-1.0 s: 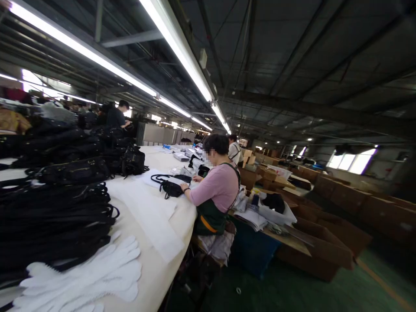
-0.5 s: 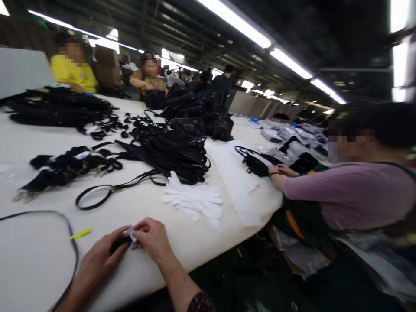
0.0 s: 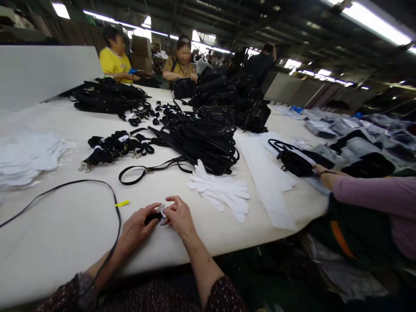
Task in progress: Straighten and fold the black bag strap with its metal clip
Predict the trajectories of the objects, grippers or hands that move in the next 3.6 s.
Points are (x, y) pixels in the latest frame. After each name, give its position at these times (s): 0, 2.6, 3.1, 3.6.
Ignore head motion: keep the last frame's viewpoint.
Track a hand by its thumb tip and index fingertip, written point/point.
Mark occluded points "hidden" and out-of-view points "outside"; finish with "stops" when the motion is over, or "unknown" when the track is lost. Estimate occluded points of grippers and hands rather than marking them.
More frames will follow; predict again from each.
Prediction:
right hand: (165, 211)/(165, 200) (164, 211)/(163, 209) (164, 213)/(164, 210) (166, 213)/(162, 212)

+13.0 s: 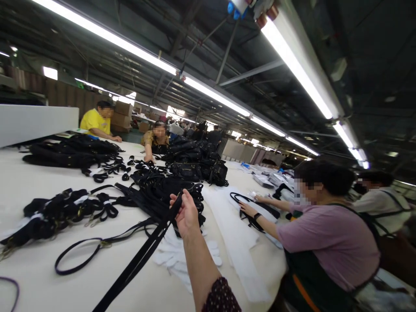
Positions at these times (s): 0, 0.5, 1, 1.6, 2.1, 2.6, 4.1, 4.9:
black bag strap with metal clips: (140, 260) (154, 270) (172, 296) outside outside outside outside outside
right hand: (183, 195)/(184, 190) (211, 195)/(218, 182) (244, 251)/(255, 235) (233, 279)/(242, 262) (246, 294)/(253, 281) outside/(233, 300) outside outside/(237, 305)

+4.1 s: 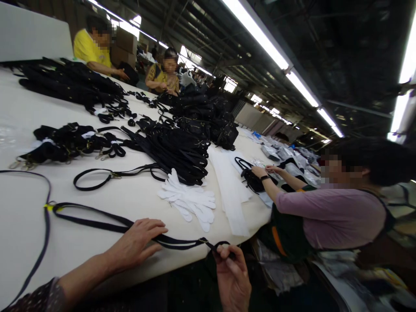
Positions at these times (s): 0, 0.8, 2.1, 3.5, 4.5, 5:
black bag strap with metal clips: (133, 230) (143, 228) (115, 229) (125, 229) (122, 219) (127, 225)
left hand: (157, 246)/(168, 231) (153, 231)/(160, 228) (136, 216)/(138, 219) (127, 214)/(134, 211) (68, 217)/(72, 220) (75, 222)/(81, 222)
right hand: (231, 258)/(232, 247) (228, 245)/(229, 236) (165, 242)/(159, 235) (155, 220)/(152, 220) (161, 217)/(158, 219) (165, 219)/(160, 216)

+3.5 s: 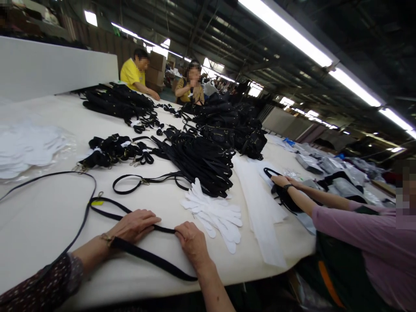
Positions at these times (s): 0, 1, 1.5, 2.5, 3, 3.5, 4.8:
black bag strap with metal clips: (150, 238) (148, 227) (152, 234) (138, 225) (131, 225) (133, 226) (136, 231)
left hand: (152, 223)/(159, 220) (105, 219)/(108, 223) (110, 224)/(114, 225) (75, 208)/(82, 202) (88, 238)/(86, 232) (83, 237)/(85, 235) (130, 229)/(134, 228)
right hand: (178, 233)/(175, 232) (184, 230)/(180, 232) (187, 233)/(182, 229) (140, 222)/(134, 222) (139, 223)/(134, 222) (141, 224)/(135, 224) (175, 240)/(172, 221)

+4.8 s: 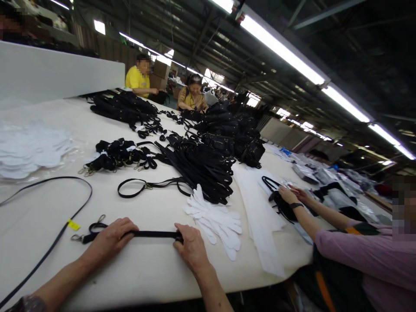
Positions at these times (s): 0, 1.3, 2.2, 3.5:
black bag strap with metal clips: (140, 234) (140, 235) (137, 242) (114, 243)
left hand: (133, 232)/(137, 231) (152, 233)/(156, 232) (114, 244)/(127, 241) (88, 220)/(96, 207)
right hand: (177, 244)/(174, 225) (174, 246)/(174, 249) (159, 237)/(155, 236) (137, 243)/(135, 243)

